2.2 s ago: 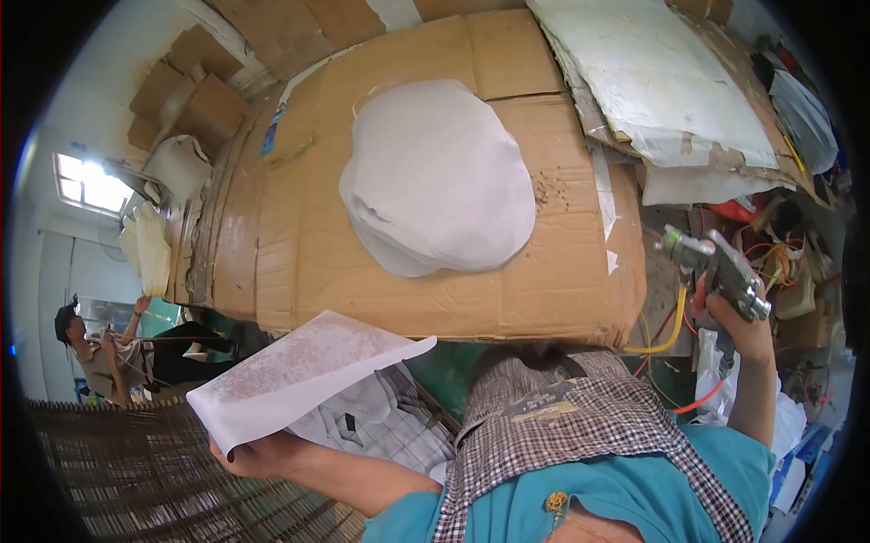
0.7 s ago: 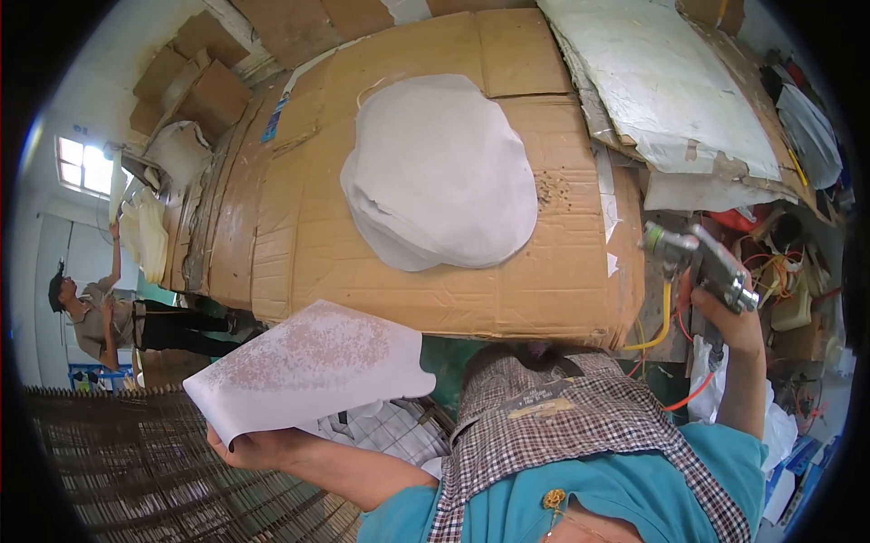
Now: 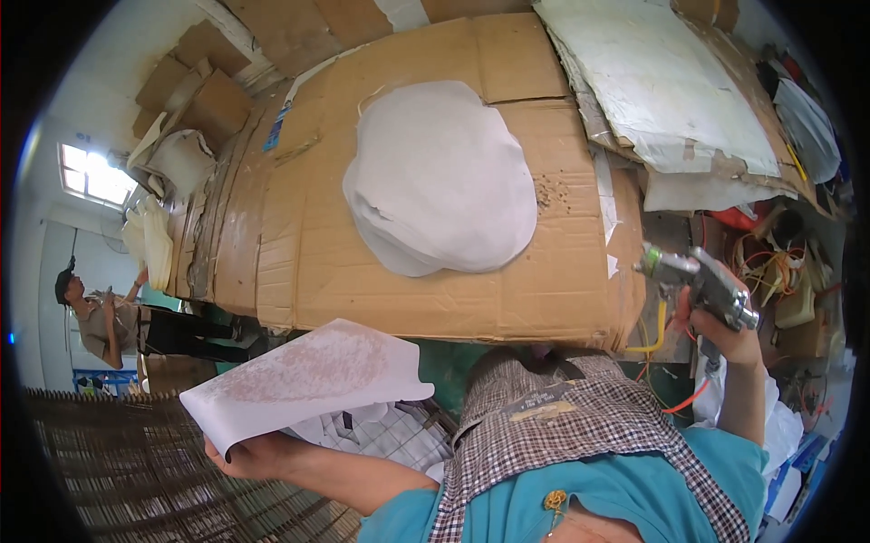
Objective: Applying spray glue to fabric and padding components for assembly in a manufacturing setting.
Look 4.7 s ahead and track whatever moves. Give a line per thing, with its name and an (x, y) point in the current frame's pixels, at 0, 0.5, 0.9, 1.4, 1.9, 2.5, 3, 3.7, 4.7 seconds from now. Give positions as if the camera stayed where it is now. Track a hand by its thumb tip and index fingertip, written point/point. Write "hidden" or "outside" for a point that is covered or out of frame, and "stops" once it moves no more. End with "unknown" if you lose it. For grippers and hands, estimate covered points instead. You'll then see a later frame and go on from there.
metal spray gun: (707, 281) (710, 236) (706, 246) (691, 248) (565, 192) (533, 218) stops
white fabric piece: (306, 377) (301, 380) (306, 384) (305, 406) (318, 442) (386, 512) (376, 491) (350, 467) (350, 467)
left hand: (216, 421)/(211, 418) (218, 421)/(214, 419) (216, 433)/(206, 428) (214, 472)/(206, 451) (234, 510)/(226, 486) outside (368, 538)/(363, 532) (400, 462)/(401, 458) (475, 295)/(470, 285)
right hand: (696, 315)/(690, 257) (700, 276)/(693, 253) (697, 290)/(689, 239) (685, 282)/(670, 229) (554, 219)/(551, 185) (394, 436)/(382, 430) (335, 457)/(325, 451) (406, 404)/(401, 396) (456, 253)/(460, 247)

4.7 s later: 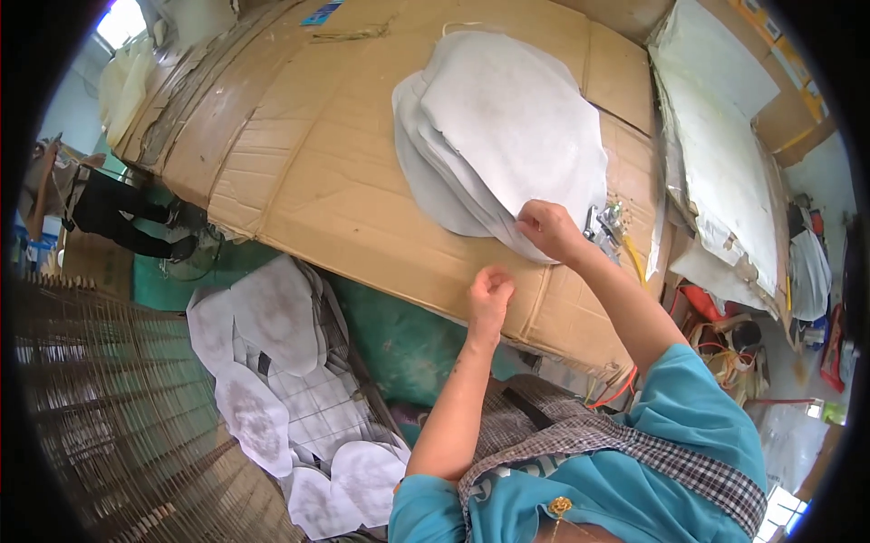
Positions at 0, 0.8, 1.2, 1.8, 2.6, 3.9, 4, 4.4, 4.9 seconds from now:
metal spray gun: (602, 227) (602, 227) (602, 227) (602, 227) (602, 227) (602, 227) (602, 227) (597, 229) (686, 272)
white fabric piece: (514, 136) (455, 252) (326, 390) (320, 409) (330, 408) (312, 420) (312, 420) (312, 420) hidden
wire grid rack: hidden hidden hidden hidden hidden (226, 504) (291, 383) stops
left hand: (513, 283)/(506, 269) (401, 379)/(392, 362) (361, 461)/(355, 452) (359, 454)/(358, 446) (386, 448)/(388, 437) (330, 508)/(326, 506) (394, 466)/(397, 464) (326, 406)/(325, 403) (380, 310)/(378, 302)
right hand: (516, 229)/(522, 225) (546, 147)/(547, 149) (298, 339)/(297, 340) (293, 360)/(293, 359) (317, 353)/(320, 352) (451, 358)/(447, 352) (472, 341)/(465, 334) (601, 260)/(610, 230) (676, 291)/(684, 249)

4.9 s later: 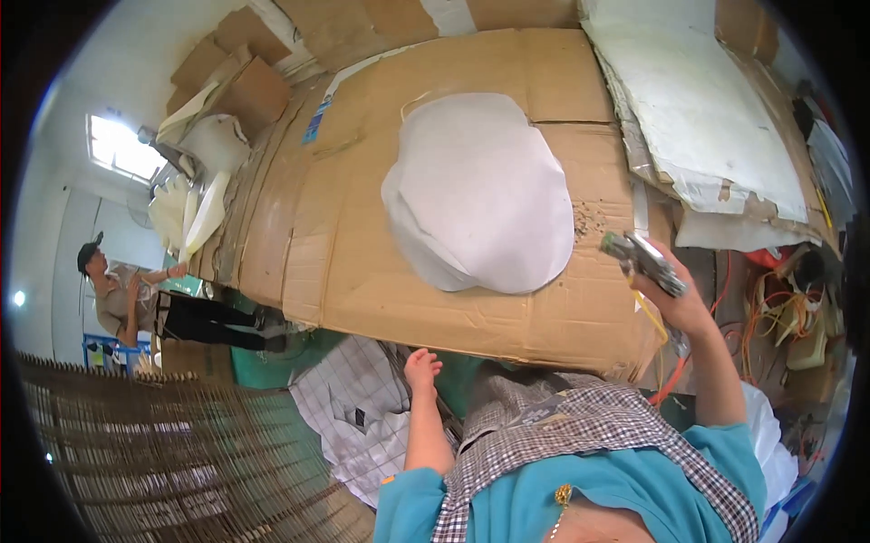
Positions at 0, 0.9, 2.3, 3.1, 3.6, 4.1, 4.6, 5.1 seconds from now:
metal spray gun: (647, 259) (728, 274) (757, 346) (740, 288) (738, 301) (736, 336) (750, 335) (750, 356)
white fabric piece: (483, 190) (483, 190) (490, 187) (491, 190) (488, 196) (372, 326) (343, 426) (342, 389)
left hand: (427, 355)/(426, 349) (446, 365)/(445, 361) (493, 282)/(487, 282) (492, 284)/(489, 297) (511, 287)/(498, 280) (289, 371)/(270, 347) (231, 455)/(237, 432) (226, 448)/(217, 419)
right hand: (639, 283)/(637, 238) (713, 304)/(716, 251) (744, 380)/(747, 323) (727, 319)/(724, 288) (721, 341)/(719, 289) (723, 371)/(723, 309) (739, 368)/(744, 312) (737, 388)/(740, 330)

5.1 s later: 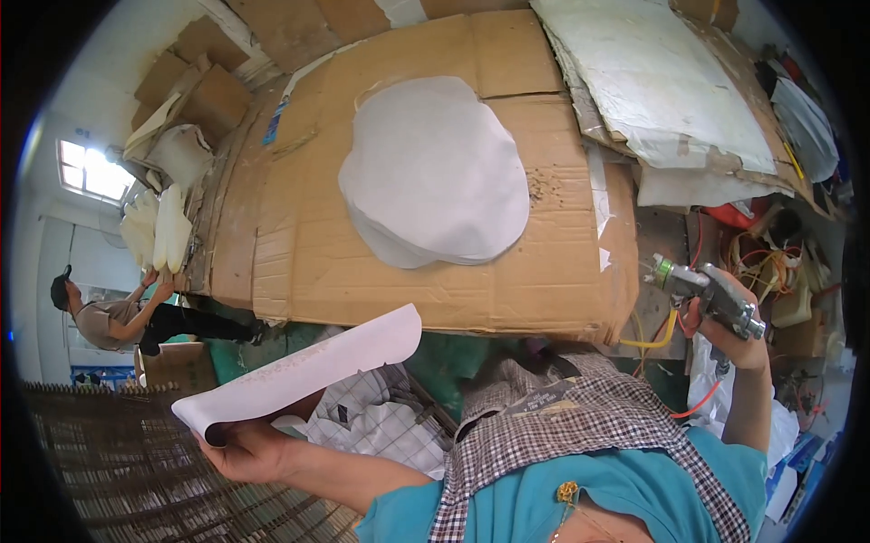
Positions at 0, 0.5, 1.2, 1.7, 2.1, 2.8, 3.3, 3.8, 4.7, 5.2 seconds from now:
metal spray gun: (715, 295) (705, 297) (725, 274) (688, 233) (716, 262) (732, 273) (635, 187) (615, 193) (520, 211) (520, 211)
white fabric piece: (302, 369) (306, 368) (304, 377) (311, 371) (304, 378) (311, 373) (318, 379) (319, 404) (306, 394) (348, 442)
left hand: (197, 438)/(187, 409) (202, 430)/(198, 398) (205, 433)/(201, 403) (211, 432)/(205, 401) (210, 433)/(207, 403) (213, 431)/(208, 404) (215, 451)/(209, 430) (223, 472)/(220, 451) (208, 463)/(202, 448) (280, 502)/(276, 490)
right hand: (705, 329)/(699, 269) (697, 335)/(689, 273) (721, 302)/(716, 267) (679, 265)/(672, 255) (707, 295)/(700, 273) (727, 303)/(723, 253) (632, 213)/(629, 208) (608, 219)/(601, 205) (473, 277)/(472, 258) (330, 340)/(326, 359)

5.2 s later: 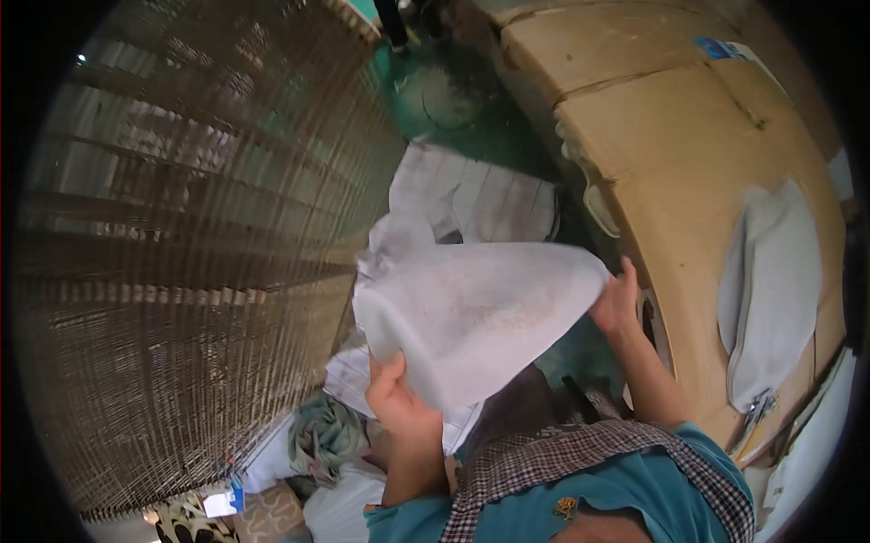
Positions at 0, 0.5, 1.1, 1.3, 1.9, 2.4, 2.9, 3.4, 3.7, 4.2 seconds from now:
white fabric piece: (473, 312) (449, 263) (430, 187) stops
white fabric piece: (775, 292) (775, 292) (775, 292) (775, 292) (773, 295) (716, 335) (552, 284) (506, 216) stops
left hand: (394, 360)/(391, 321) (365, 277)/(369, 270) (408, 277)/(406, 280) (466, 274)/(463, 270) (705, 363)/(707, 350) (655, 363)/(659, 340) (484, 374)/(481, 355) (491, 292)/(481, 286) (503, 315)/(494, 310) (570, 312)/(566, 299)
right hand: (617, 258)/(585, 256) (505, 196)/(503, 188) (502, 215)/(503, 206) (599, 259)/(599, 249) (744, 335)/(745, 341) (789, 326)/(794, 326) (610, 229)/(609, 228) (531, 146)/(537, 142) (567, 247)/(566, 243) (737, 413)/(759, 402)

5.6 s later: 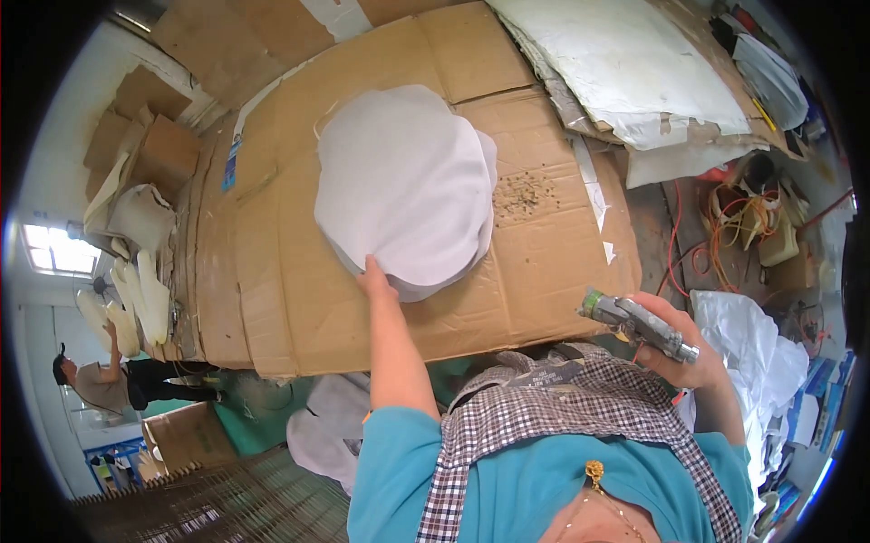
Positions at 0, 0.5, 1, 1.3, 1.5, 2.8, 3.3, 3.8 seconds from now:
metal spray gun: (642, 323) (632, 271) (647, 271) (655, 329) (649, 283) (641, 279) (658, 330) (681, 286)
white fabric piece: (401, 187) (394, 197) (384, 214) (384, 214) (384, 214) (384, 214) (393, 207) (400, 208)
left hand: (374, 253)/(375, 262) (403, 280)/(401, 282) (375, 349)/(373, 348) (381, 350)/(376, 347) (383, 348)/(378, 346) (400, 283)/(384, 277) (410, 274)/(399, 275) (407, 274)/(405, 276)
right hand: (639, 354)/(633, 296) (625, 310)/(615, 243) (636, 314)/(631, 242) (648, 358)/(640, 291) (638, 326)/(632, 256) (630, 318)/(623, 266) (654, 359)/(648, 294) (668, 329)/(666, 267)

